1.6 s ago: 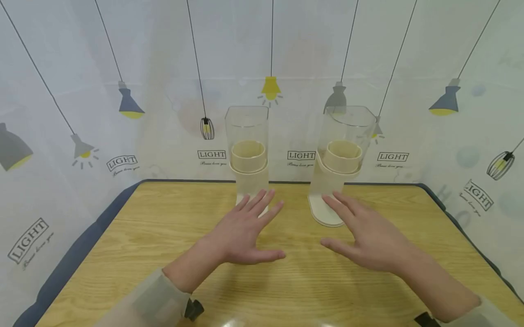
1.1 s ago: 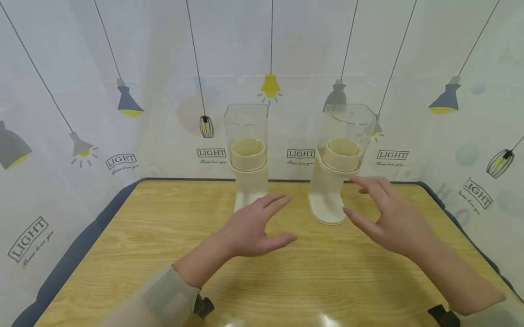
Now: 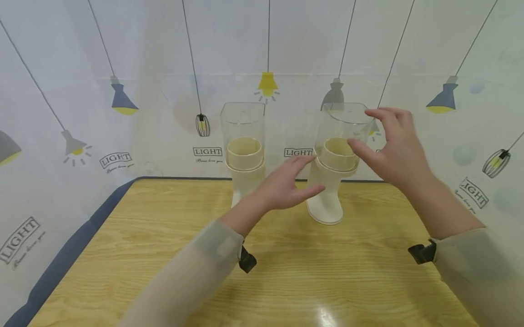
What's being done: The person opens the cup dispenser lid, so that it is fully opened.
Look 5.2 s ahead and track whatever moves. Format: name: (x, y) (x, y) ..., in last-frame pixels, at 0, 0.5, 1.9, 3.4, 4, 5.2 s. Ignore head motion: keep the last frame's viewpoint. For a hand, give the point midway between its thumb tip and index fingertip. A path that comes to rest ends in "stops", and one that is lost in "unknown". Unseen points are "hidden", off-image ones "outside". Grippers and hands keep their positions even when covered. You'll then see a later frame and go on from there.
left hand: (317, 170) (323, 153) (329, 153) (334, 161) stops
right hand: (355, 129) (341, 125) (343, 131) (347, 131) (344, 127) (346, 123)

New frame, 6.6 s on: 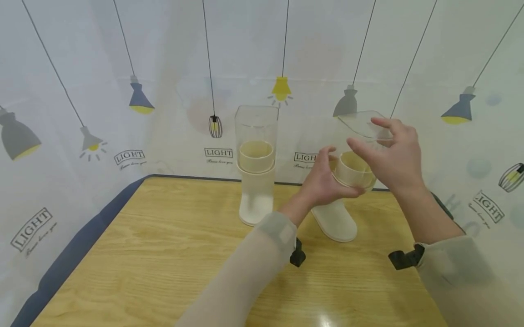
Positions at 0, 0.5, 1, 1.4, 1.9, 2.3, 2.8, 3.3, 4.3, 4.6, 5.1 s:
clear plastic dispenser lid: (359, 148) (366, 145) (379, 138) (399, 129) (432, 133) (447, 157) (434, 186) (427, 201) (419, 199) stops
right hand: (356, 131) (361, 128) (374, 122) (396, 116) (433, 119) (447, 139) (438, 170) (428, 185) (421, 185) stops

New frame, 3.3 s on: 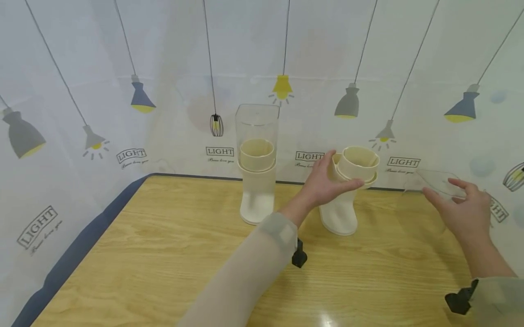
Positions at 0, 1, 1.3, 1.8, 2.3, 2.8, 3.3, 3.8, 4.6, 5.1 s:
right hand: (431, 185) (424, 184) (423, 184) (423, 184) (424, 184) (440, 176) (435, 167) (399, 170) (316, 177) (290, 149)

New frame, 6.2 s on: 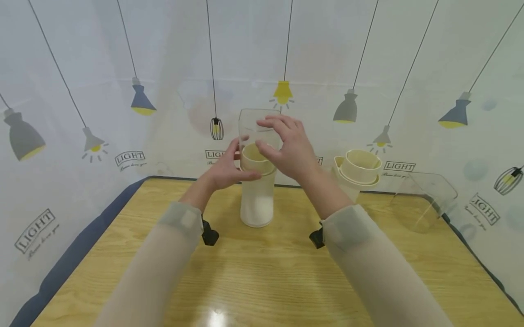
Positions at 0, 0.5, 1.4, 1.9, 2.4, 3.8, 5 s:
cream cup dispenser stand: (258, 185) (258, 188) (257, 194) stops
left hand: (256, 155) (256, 160) (257, 168) stops

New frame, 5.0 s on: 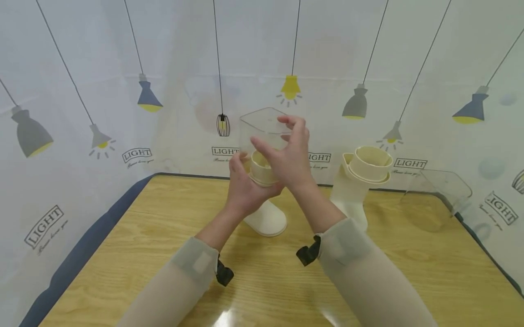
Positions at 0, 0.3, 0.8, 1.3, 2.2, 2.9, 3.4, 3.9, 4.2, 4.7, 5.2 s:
clear plastic dispenser lid: (264, 143) (263, 142) (265, 142) (268, 141) (316, 118) (442, 127) (491, 174) (486, 218) (471, 233) (462, 240) (463, 240)
cream cup dispenser stand: (264, 193) (265, 193) (265, 193) (265, 194) (260, 194) (261, 194) (259, 190) (259, 188) (260, 186) stops
left hand: (265, 167) (265, 167) (265, 167) (264, 166) (255, 168) (257, 169) (255, 166) (253, 163) (255, 161) stops
right hand: (267, 130) (266, 132) (270, 131) (273, 129) (327, 107) (460, 119) (511, 159) (508, 194) (484, 213) (471, 221) (473, 224)

